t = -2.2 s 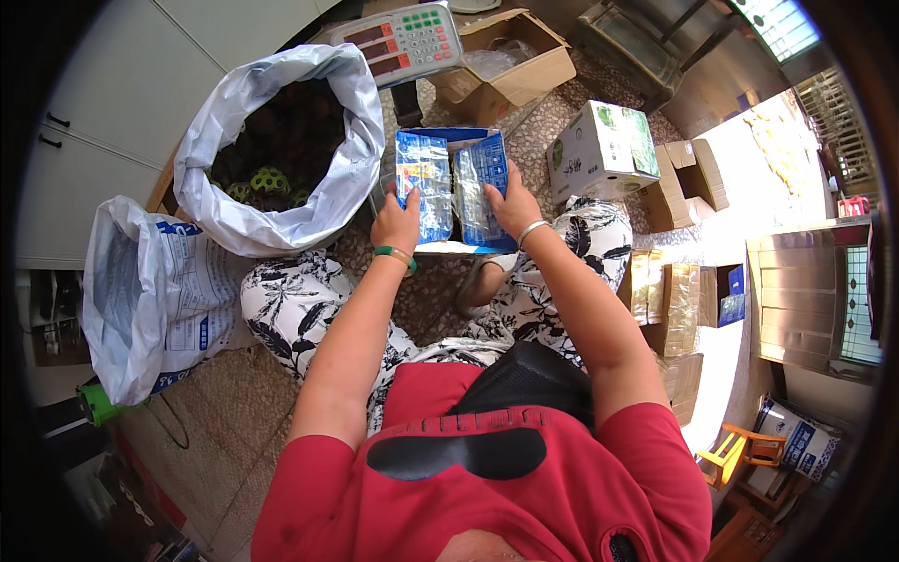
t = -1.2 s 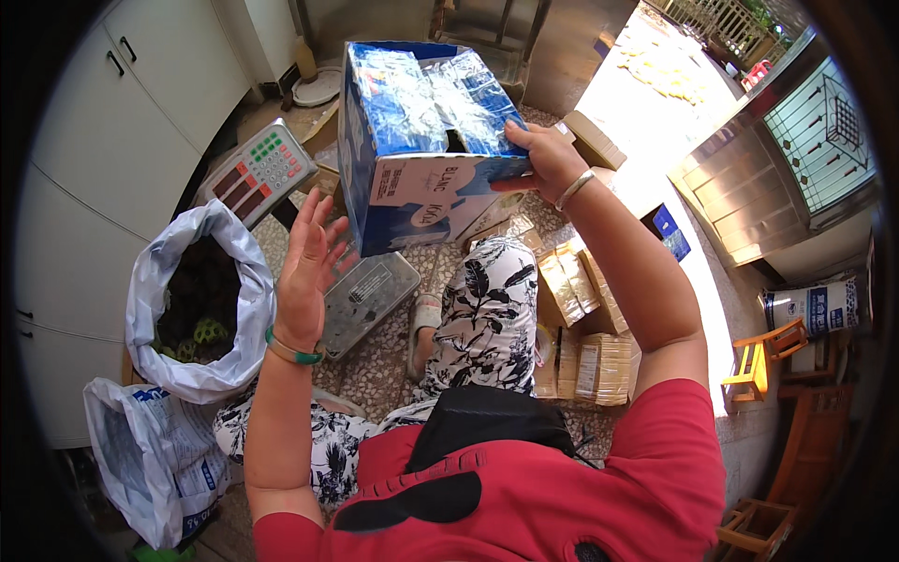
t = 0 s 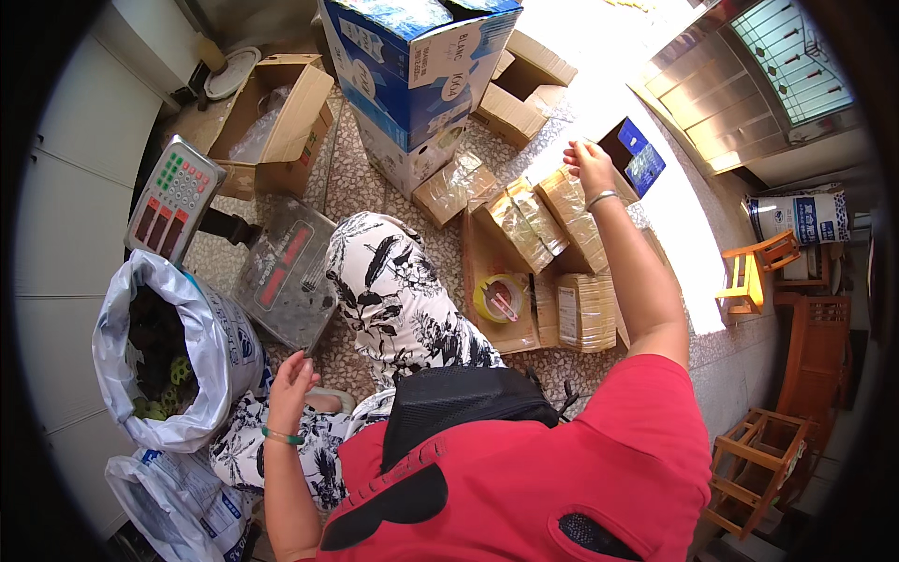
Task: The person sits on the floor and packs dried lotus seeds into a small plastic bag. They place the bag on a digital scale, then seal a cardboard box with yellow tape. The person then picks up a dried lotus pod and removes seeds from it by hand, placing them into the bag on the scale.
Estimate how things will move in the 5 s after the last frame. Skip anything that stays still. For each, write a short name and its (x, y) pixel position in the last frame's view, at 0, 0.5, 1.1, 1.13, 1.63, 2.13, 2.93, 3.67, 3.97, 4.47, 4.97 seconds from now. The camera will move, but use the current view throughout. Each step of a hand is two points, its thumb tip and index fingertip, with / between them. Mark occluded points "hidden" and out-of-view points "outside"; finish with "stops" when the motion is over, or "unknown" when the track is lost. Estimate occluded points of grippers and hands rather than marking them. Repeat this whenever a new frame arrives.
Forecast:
small clear plastic bag: hidden hidden hidden hidden hidden hidden hidden hidden hidden (270, 118) (250, 252)
left hand: (307, 364)/(304, 353) (322, 385)/(315, 368) (317, 398)/(309, 383) (318, 398)/(311, 383) (329, 398)/(320, 381) (284, 424)/(273, 378) unknown
right hand: (570, 140)/(561, 142) (484, 255)/(483, 239) (561, 190)/(590, 185) (561, 191)/(589, 186) (556, 205)/(580, 188) (545, 174)/(559, 158) (496, 303)/(502, 280) (489, 256)/(491, 252) (294, 129)/(291, 124) (269, 143)/(267, 140) (278, 253)/(267, 239)

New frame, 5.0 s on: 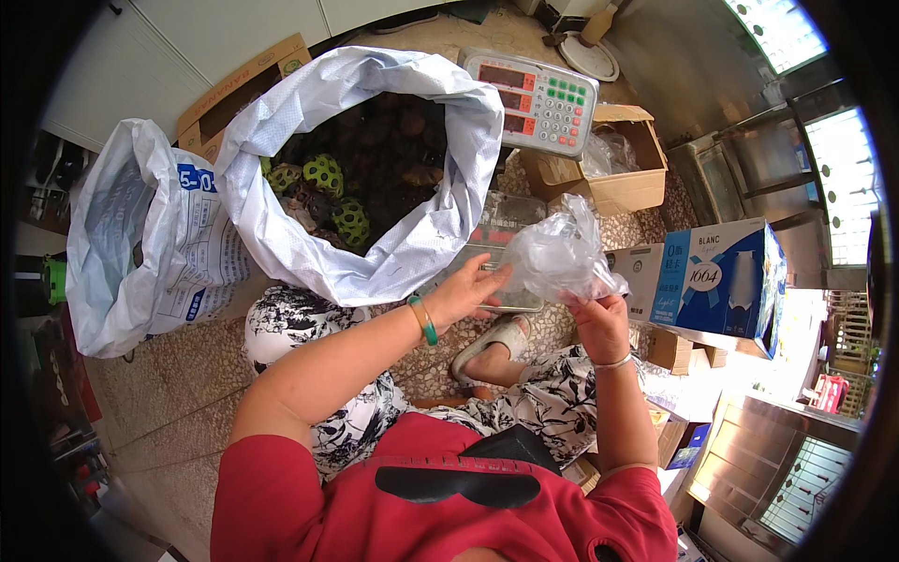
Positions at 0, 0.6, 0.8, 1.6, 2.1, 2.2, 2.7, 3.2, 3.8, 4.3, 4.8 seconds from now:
small clear plastic bag: (562, 256) (526, 296) (531, 329) (491, 317) (490, 284) (494, 276) (498, 267) (493, 253) (512, 220) (496, 222) (493, 221)
small pink thread snips: hidden hidden hidden hidden hidden hidden hidden hidden (564, 426) (585, 420) (510, 214)
left hand: (506, 269)/(489, 260) (486, 269)/(489, 272) (499, 287)/(503, 291) (469, 308)/(478, 280) (454, 305)/(456, 255) (460, 300)/(460, 253) (467, 278)/(467, 261) (462, 282)/(461, 274) (493, 266)/(495, 252) (476, 276)/(506, 264) (485, 275)/(507, 262)
right hand: (585, 297)/(583, 272) (626, 310)/(615, 305) (573, 304)/(591, 269) (530, 319)/(529, 316) (536, 285)/(544, 271) (503, 289)/(500, 278) (508, 280)/(505, 259) (496, 268)/(497, 260) (558, 429)/(570, 427) (590, 417)/(595, 416) (511, 226)/(513, 219)

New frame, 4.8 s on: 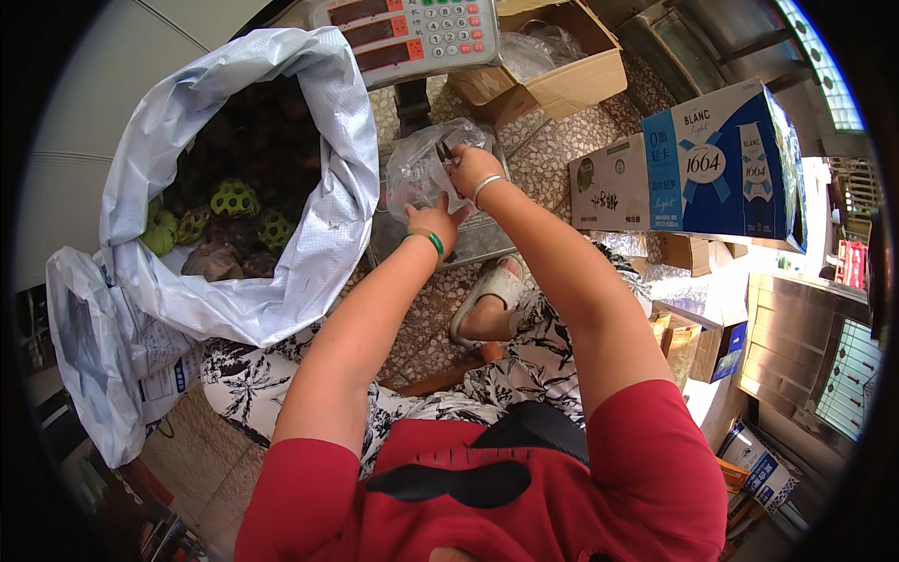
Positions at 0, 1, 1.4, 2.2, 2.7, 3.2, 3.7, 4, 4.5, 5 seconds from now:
small clear plastic bag: (433, 169) (430, 212) (440, 210) (446, 210) (451, 211) (446, 212) (432, 222) (434, 216) (423, 202) (429, 230)
small pink thread snips: (447, 155) (447, 193) (465, 201) (442, 197) (505, 228) (490, 196) (475, 190) stops
left hand: (443, 231)/(465, 207) (438, 248)/(419, 204) (446, 241)/(407, 195) (449, 241)/(410, 203) (435, 252)/(402, 205) (440, 246)/(407, 199) (413, 244)/(418, 225) (425, 240)/(419, 227) (446, 273)/(448, 256) (194, 236)/(182, 213)
right hand: (452, 168)/(453, 159) (449, 199)/(454, 194) (475, 210)/(479, 206) (449, 202)/(451, 201) (515, 228)/(512, 224) (492, 198)/(494, 192) (445, 209)/(430, 195) (449, 200)/(433, 185) (463, 223)/(449, 209) (531, 234)/(525, 225)

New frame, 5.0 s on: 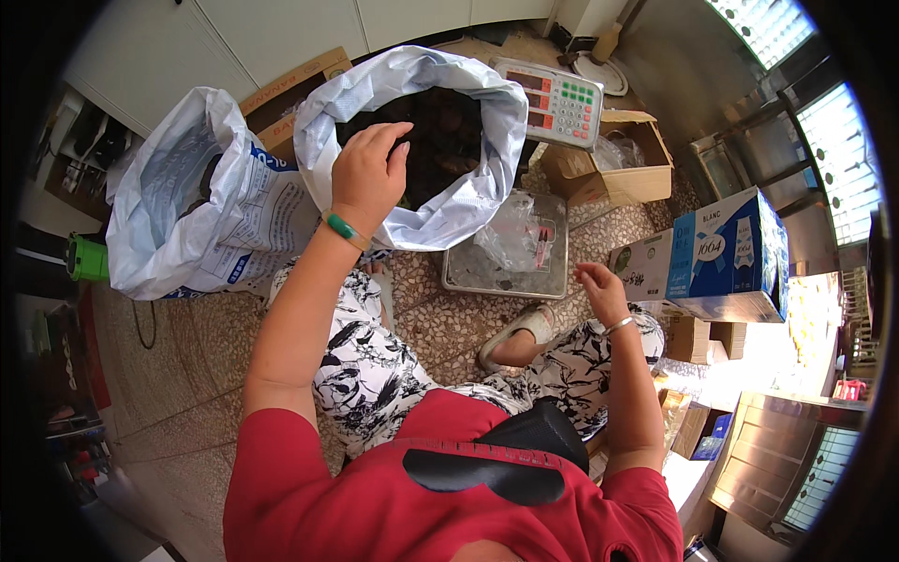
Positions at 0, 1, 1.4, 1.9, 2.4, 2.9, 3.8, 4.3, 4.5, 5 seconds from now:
dried yellow-brown lotus pod: hidden hidden hidden (447, 110) (432, 150) (481, 170) (489, 220) (489, 221) (490, 212) (487, 209)
left hand: (403, 146)/(407, 127) (448, 199)/(450, 196) (436, 193)/(441, 182) (437, 194)/(438, 181) (419, 137)/(444, 151) (474, 163)/(478, 156) (497, 211)/(491, 190) (496, 209)/(494, 191) (497, 201)/(491, 186) (493, 211)/(491, 186)
right hand: (583, 273)/(579, 267) (451, 117)/(450, 95) (413, 142)/(415, 115) (451, 124)/(443, 111) (466, 182)/(455, 168) (519, 178)/(510, 183) (526, 205)/(527, 212) (544, 195)/(529, 200) (530, 204)/(518, 220) (529, 196)/(534, 201)

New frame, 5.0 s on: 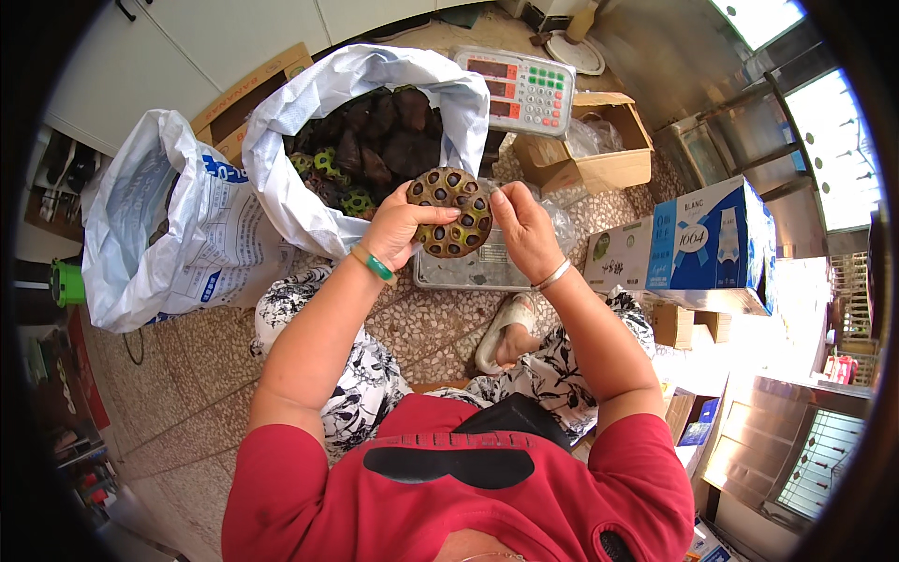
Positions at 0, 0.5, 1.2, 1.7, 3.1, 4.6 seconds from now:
dried yellow-brown lotus pod: (449, 212) (445, 207) (444, 212) (392, 176) (433, 202) (443, 242)
handful of dark lotus seeds: hidden (507, 230) (494, 227) hidden (512, 199) (503, 238)
left hand: (455, 214)/(453, 186) (448, 205)/(448, 181) (448, 206)/(452, 184) (387, 169)/(387, 153) (443, 203)/(439, 177) (458, 230)/(464, 214)
right hand: (493, 197)/(500, 200) (502, 195)/(496, 219) (467, 224)/(478, 221) (446, 288)/(453, 273) (481, 187)/(499, 199) (492, 208)/(485, 224)

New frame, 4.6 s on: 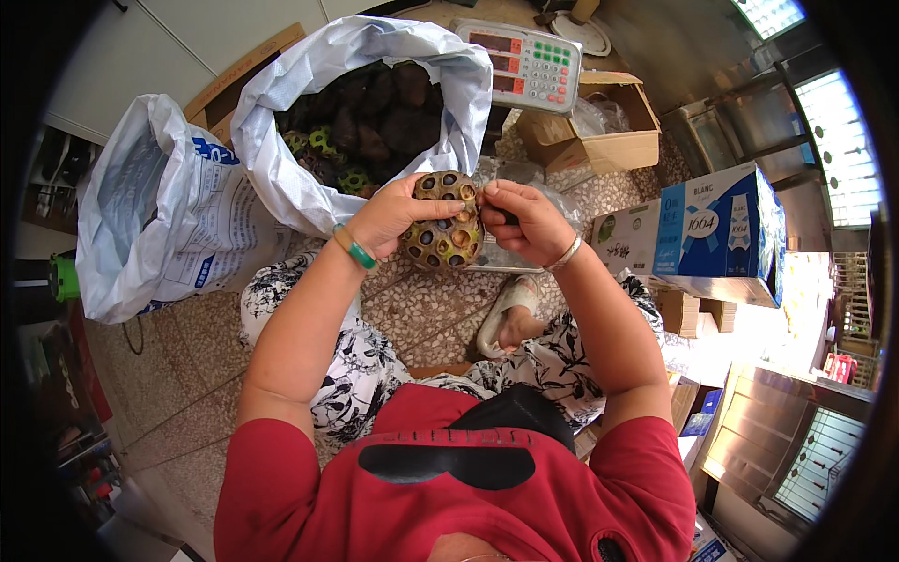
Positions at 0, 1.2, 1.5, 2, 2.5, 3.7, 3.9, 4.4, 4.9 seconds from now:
small clear plastic bag: (555, 207) (555, 207) (555, 207) (538, 200) (499, 184) (529, 177) (501, 175) (496, 182) (521, 189)
dried yellow-brown lotus pod: (442, 221) (452, 221) (458, 223) (469, 224) (450, 229) (450, 228) (449, 229) (435, 227) (444, 226)
handful of dark lotus seeds: (507, 216) hidden hidden hidden hidden (524, 220) (485, 206) hidden hidden
left hand: (458, 208)/(465, 191) (455, 216)/(457, 194) (462, 219)/(464, 196) (473, 219)/(475, 195) (449, 226)/(451, 202) (452, 225)/(453, 202) (452, 229)/(453, 203) (439, 224)/(439, 200) (446, 223)/(448, 202)
right hand: (495, 185)/(487, 202) (591, 235)/(590, 239) (579, 256)/(577, 256) (525, 242)/(531, 244) (457, 220)/(466, 224) (526, 203)/(526, 202) (480, 188)/(477, 190) (509, 218)/(524, 226) (536, 241)/(544, 245)

